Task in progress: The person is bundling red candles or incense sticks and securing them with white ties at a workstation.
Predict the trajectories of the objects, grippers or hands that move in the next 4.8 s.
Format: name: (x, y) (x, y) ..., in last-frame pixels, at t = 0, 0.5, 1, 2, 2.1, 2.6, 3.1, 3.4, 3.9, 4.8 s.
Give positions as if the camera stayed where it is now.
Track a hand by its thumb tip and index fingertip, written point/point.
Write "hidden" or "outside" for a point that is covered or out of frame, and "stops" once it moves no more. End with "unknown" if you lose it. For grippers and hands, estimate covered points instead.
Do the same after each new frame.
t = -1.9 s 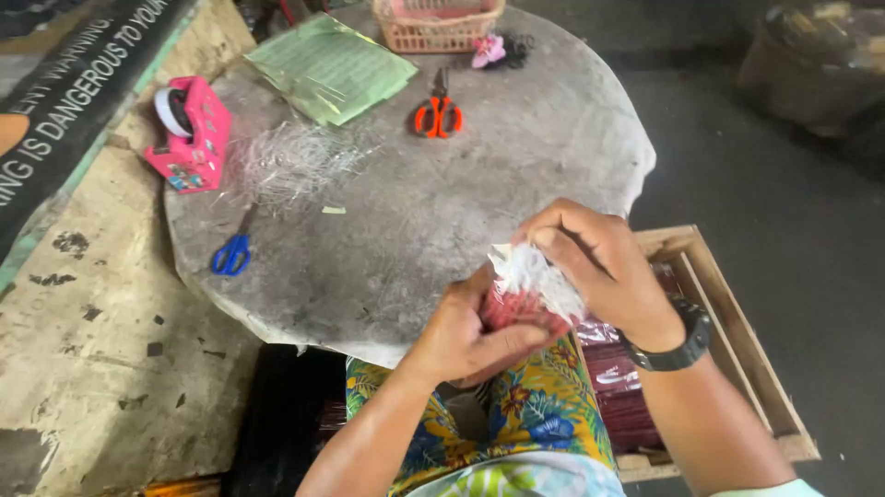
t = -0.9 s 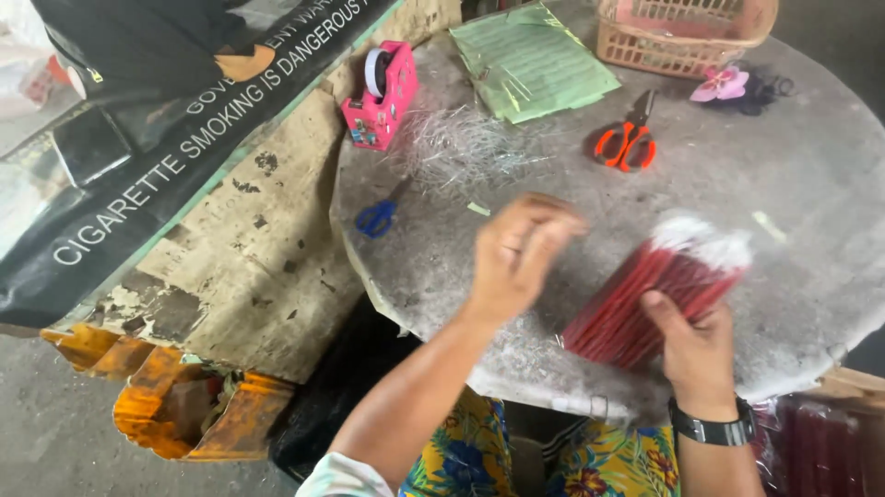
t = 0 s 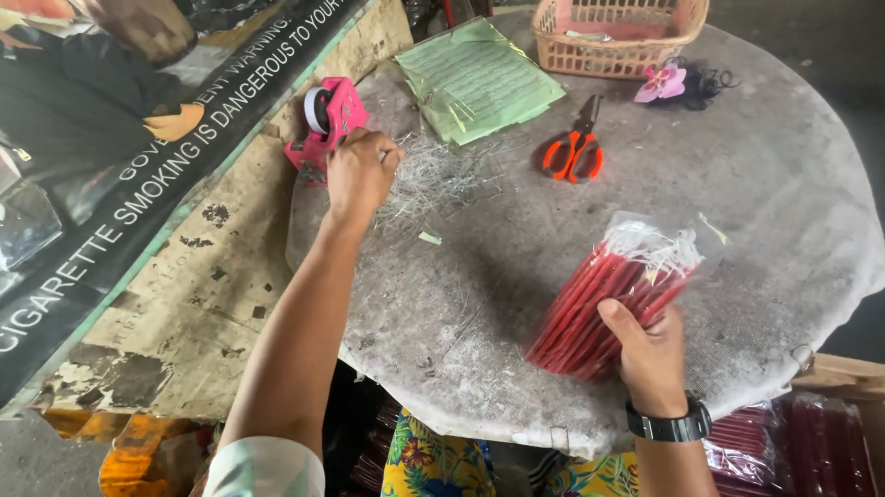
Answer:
clear plastic bag of red candles: (608, 298) (605, 310) (602, 341) (575, 371) (551, 388) (557, 376) (570, 380) (538, 475) (548, 445) (563, 383)
thin clear plastic tie strip: hidden (356, 166) (376, 279) hidden hidden (435, 168) hidden hidden hidden hidden
left hand: (400, 154)/(393, 156) (345, 157)/(353, 163) (375, 285)/(379, 273) (420, 221)/(433, 229) (472, 261)/(478, 257) (428, 164)/(432, 166) (378, 241)/(379, 225) (466, 353)/(496, 313) (450, 283)/(461, 291) (547, 334)/(543, 328)
right hand: (602, 304)/(623, 334) (605, 306)/(615, 288) (591, 344)/(603, 328) (557, 381)/(576, 357) (529, 405)/(546, 320) (530, 393)/(556, 385) (551, 397)/(558, 374) (529, 491)/(536, 437) (521, 469)/(542, 407) (590, 366)/(622, 299)

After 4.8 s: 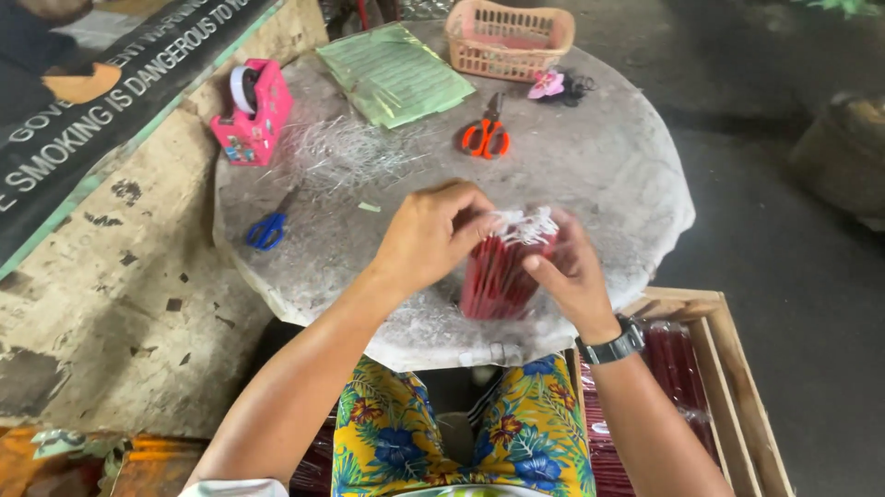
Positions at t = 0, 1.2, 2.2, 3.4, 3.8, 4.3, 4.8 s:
clear plastic bag of red candles: (505, 265) (501, 272) (512, 281) (506, 287) (507, 291) (507, 296) (515, 296)
left hand: (495, 219)/(492, 215) (495, 218)/(493, 214) (521, 237)/(512, 232) (531, 234)/(519, 233) (552, 246)/(538, 246) (558, 248)/(545, 240) (514, 278)/(536, 230)
right hand: (521, 255)/(538, 207) (502, 225)/(506, 208) (518, 226)/(519, 220) (513, 218)/(509, 207) (508, 297)/(512, 262) (493, 285)/(495, 267) (491, 291)/(504, 271)

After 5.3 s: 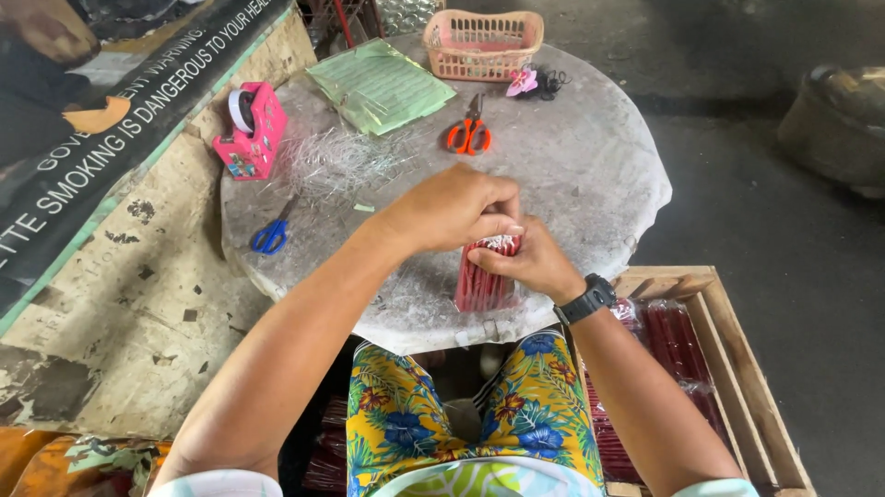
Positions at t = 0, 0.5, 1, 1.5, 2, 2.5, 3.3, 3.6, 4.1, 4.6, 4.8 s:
clear plastic bag of red candles: (487, 272) (491, 272) (491, 278) (486, 276) (484, 278) (474, 276) (477, 277) (485, 281) (493, 274) (480, 256) (466, 256)
thin clear plastic tie strip: hidden hidden hidden hidden (485, 227) hidden hidden (532, 211) (499, 223) (479, 216) (460, 218)
left hand: (516, 229)/(513, 220) (505, 220)/(507, 218) (510, 222)/(510, 218) (499, 216)/(495, 210) (476, 233)/(472, 236) (422, 187)/(422, 188) (451, 199)/(449, 199) (522, 206)/(519, 201) (490, 215)/(482, 220) (460, 222)/(456, 233) (448, 228)/(458, 239)
right hand: (476, 262)/(478, 247) (511, 236)/(505, 208) (481, 243)/(497, 235) (492, 227)/(496, 230) (495, 216)/(486, 218) (491, 222)/(486, 227) (503, 249)/(491, 252) (507, 246)/(497, 248) (514, 222)/(500, 226) (504, 192)/(496, 194) (465, 186)/(466, 189)

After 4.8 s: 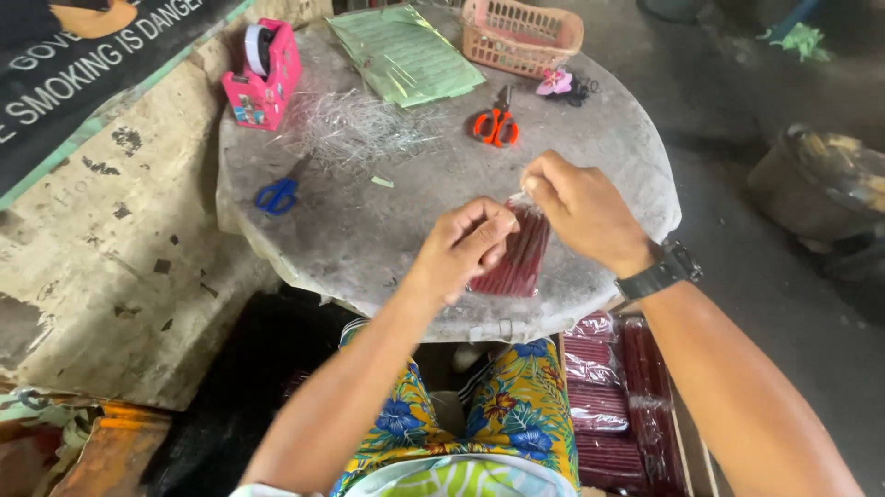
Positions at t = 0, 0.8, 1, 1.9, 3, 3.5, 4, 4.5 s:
clear plastic bag of red candles: (516, 251) (562, 346) (551, 260) (504, 272) (501, 297) (484, 312) (500, 287) (507, 282)
thin clear plastic tie strip: (519, 211) (559, 245) (567, 237) (528, 223) hidden hidden (541, 249) (531, 234)
left hand: (507, 220)/(513, 233) (542, 244)/(532, 250) (550, 239)/(551, 252) (519, 221)/(519, 237) (550, 262)/(541, 261) (559, 261)/(565, 263) (537, 242)/(530, 252) (525, 254)/(506, 257)
right hand: (531, 179)/(527, 182) (587, 232)/(607, 248) (573, 220)/(577, 221) (529, 210)/(526, 225) (537, 221)/(518, 237) (528, 213)/(520, 227) (530, 218)/(520, 236) (537, 201)/(536, 217)

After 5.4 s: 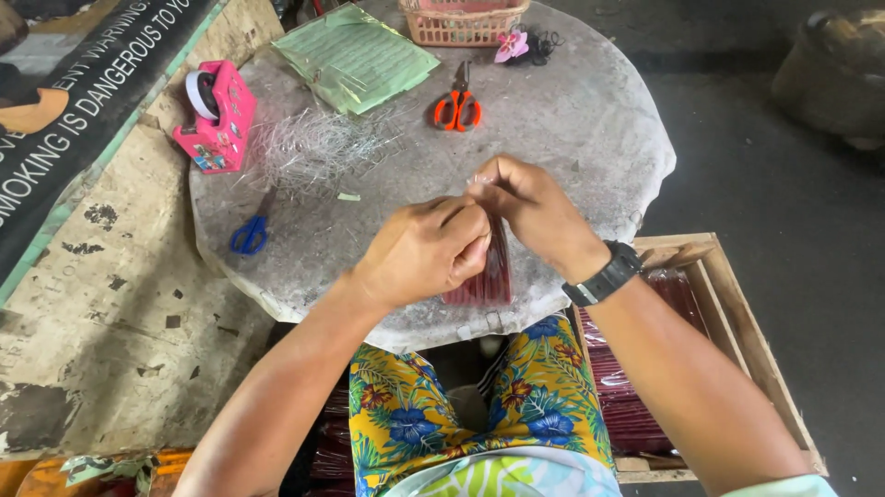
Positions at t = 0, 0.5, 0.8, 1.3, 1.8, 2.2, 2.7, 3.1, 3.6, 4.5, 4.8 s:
clear plastic bag of red candles: (487, 265) (486, 251) (482, 249) (467, 255) (469, 246) (468, 253) (467, 248) (465, 248) (470, 248) (461, 257) (458, 255)
thin clear plastic tie strip: hidden hidden hidden (465, 194) (472, 168) (475, 174) (480, 183) (473, 186) (495, 218) (497, 238) (474, 210)
left hand: (484, 232)/(468, 238) (492, 259)/(481, 259) (493, 258)/(481, 259) (426, 163)/(430, 138) (466, 177)/(461, 174) (472, 186)/(469, 185) (471, 179)/(468, 179) (461, 179)/(471, 187) (463, 198)/(457, 199) (469, 207)/(470, 212) (430, 184)/(418, 175)
right hand: (473, 187)/(479, 199) (466, 190)/(470, 193) (502, 211)/(476, 202) (480, 189)/(482, 202) (483, 176)/(482, 189) (479, 180)/(485, 188) (489, 180)/(478, 187) (485, 189)/(487, 182) (522, 221)/(509, 235) (491, 225)/(475, 227) (478, 216)/(476, 218)

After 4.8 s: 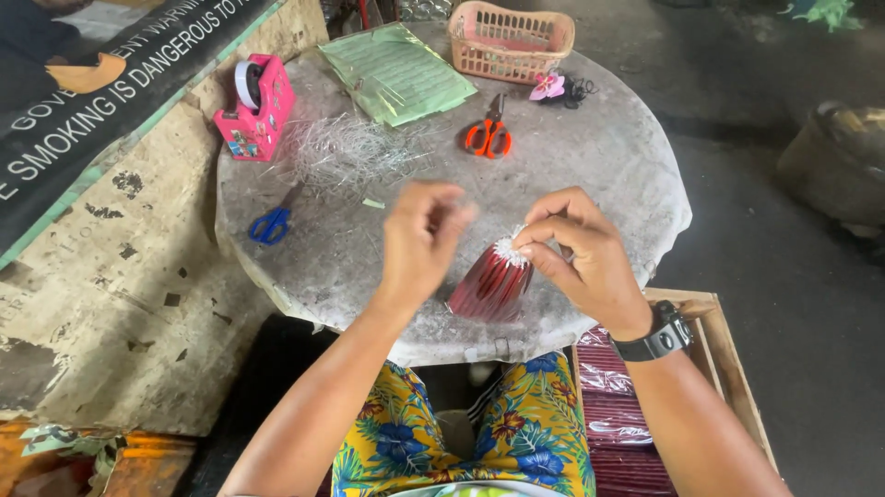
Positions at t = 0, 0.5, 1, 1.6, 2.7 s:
clear plastic bag of red candles: (492, 279) (497, 276) (509, 287) (511, 280) (498, 280)
thin clear plastic tie strip: (512, 237) (509, 211) (521, 216) (535, 221) (526, 248)
left hand: (470, 206)/(459, 196) (511, 210)/(504, 215) (538, 234)/(533, 229) (528, 217)/(522, 219) (494, 236)/(485, 240)
right hand: (518, 244)/(515, 246) (528, 221)/(519, 229) (538, 216)/(537, 218) (549, 217)/(540, 227) (555, 257)/(552, 267)

